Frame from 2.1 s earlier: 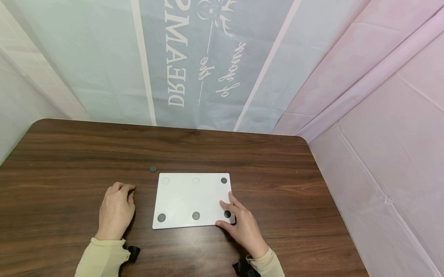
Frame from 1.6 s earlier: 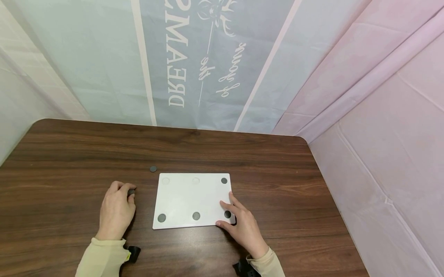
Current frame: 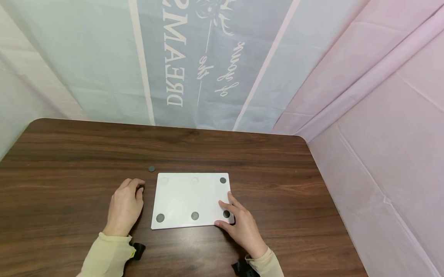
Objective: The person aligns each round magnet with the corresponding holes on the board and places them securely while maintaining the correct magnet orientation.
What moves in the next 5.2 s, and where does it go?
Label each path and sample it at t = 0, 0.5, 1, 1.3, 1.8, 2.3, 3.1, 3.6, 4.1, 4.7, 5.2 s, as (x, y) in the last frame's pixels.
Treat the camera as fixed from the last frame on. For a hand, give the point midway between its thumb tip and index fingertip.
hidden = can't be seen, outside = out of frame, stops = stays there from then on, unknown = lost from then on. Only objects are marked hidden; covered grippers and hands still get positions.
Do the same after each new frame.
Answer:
round dark gray magnet: (140, 187) (149, 183) (153, 182) (155, 181) (158, 181) (162, 181) stops
left hand: (143, 187) (150, 184) (155, 182) (157, 182) (161, 182) (164, 182) stops

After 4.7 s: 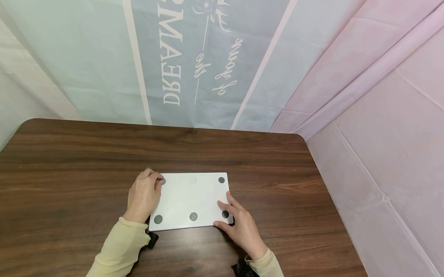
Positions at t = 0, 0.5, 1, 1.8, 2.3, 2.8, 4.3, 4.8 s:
left hand: (163, 182) (163, 182) (163, 182) (155, 173) (149, 174) (149, 175) (152, 178) (152, 179)

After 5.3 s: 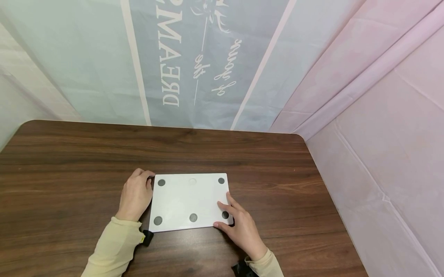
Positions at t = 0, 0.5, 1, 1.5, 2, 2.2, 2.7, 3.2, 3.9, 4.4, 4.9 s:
round dark gray magnet: (151, 178) (161, 176) (169, 178) (173, 178) (178, 179) (180, 179) (184, 180) (187, 180) (192, 180) stops
left hand: (153, 179) (163, 178) (172, 180) (175, 180) (180, 180) (182, 180) (186, 180) (190, 181) (195, 180) stops

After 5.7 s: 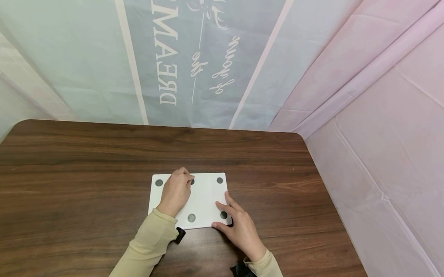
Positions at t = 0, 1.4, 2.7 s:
left hand: (193, 181) (193, 186) (175, 202)

